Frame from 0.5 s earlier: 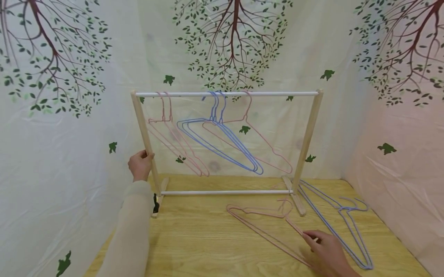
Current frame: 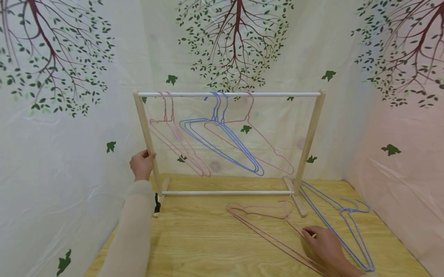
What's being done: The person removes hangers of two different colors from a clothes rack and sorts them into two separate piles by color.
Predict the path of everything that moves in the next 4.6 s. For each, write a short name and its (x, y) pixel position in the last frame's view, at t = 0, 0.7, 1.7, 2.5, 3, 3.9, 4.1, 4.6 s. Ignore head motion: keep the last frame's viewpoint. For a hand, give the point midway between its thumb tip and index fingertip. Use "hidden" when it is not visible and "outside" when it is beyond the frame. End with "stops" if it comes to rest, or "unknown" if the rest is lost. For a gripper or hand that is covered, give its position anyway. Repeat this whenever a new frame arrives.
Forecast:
pink wire hanger: (279, 232) (281, 221) stops
pink wire hanger: (247, 138) (247, 138) (247, 138) (247, 138) (248, 133) (259, 129) (267, 129) (277, 128)
right hand: (302, 231) (305, 216) (290, 135) (266, 131) (265, 133) (278, 130) (286, 131) (298, 133)

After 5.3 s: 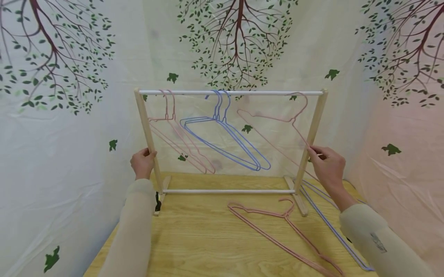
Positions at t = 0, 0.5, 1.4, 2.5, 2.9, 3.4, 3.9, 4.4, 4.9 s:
pink wire hanger: (286, 139) (293, 149) (305, 183) (282, 224) (280, 226) (279, 230) stops
right hand: (309, 147) (317, 159) (322, 192) (305, 228) (305, 225) (304, 215) (300, 191) (273, 143) (252, 139)

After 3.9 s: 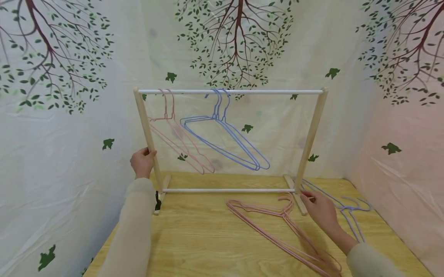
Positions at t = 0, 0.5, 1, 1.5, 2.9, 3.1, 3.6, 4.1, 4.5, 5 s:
blue wire hanger: (227, 136) (227, 136) (227, 136) (228, 139) (255, 131) (265, 133) (292, 141) (311, 152) (335, 163) (367, 169)
right hand: (301, 192) (274, 143) (252, 139) (247, 141) (278, 135) (290, 138) (317, 151) (336, 163) (362, 176) (393, 186)

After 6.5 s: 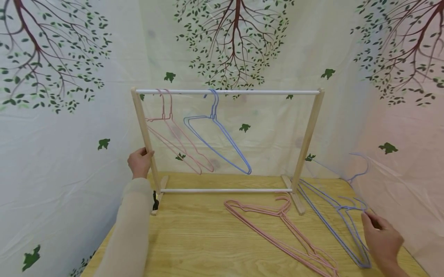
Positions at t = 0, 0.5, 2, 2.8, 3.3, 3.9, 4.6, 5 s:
blue wire hanger: (346, 204) (333, 210) (334, 216) stops
blue wire hanger: (217, 136) (217, 136) (217, 136) (218, 138) (221, 137) (232, 132) (250, 131) (267, 135)
right hand: (364, 213) (351, 220) (297, 155) (230, 140) (233, 139) (246, 136) (268, 138) (287, 144)

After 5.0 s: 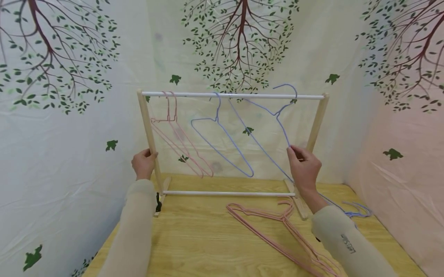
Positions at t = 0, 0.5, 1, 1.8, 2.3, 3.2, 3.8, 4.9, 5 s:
blue wire hanger: (270, 138) (289, 152) (309, 159) (340, 168) (362, 172) (368, 181) (341, 199) (324, 205) (325, 206)
right hand: (290, 147) (312, 165) (333, 173) (365, 182) (386, 188) (392, 200) (366, 214) (352, 224) (354, 225)

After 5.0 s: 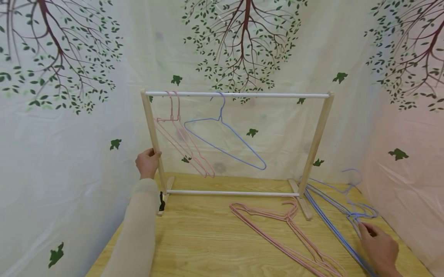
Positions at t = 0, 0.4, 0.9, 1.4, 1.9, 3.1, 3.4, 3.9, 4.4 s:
blue wire hanger: (344, 213) (348, 224) (358, 225) stops
blue wire hanger: (223, 137) (223, 137) (223, 137) (223, 137) (223, 137) (223, 138) (226, 135) (239, 135) (257, 143)
right hand: (363, 225) (370, 221) (357, 208) (328, 177) (288, 149) (242, 141) (245, 139) (262, 144) (281, 152)

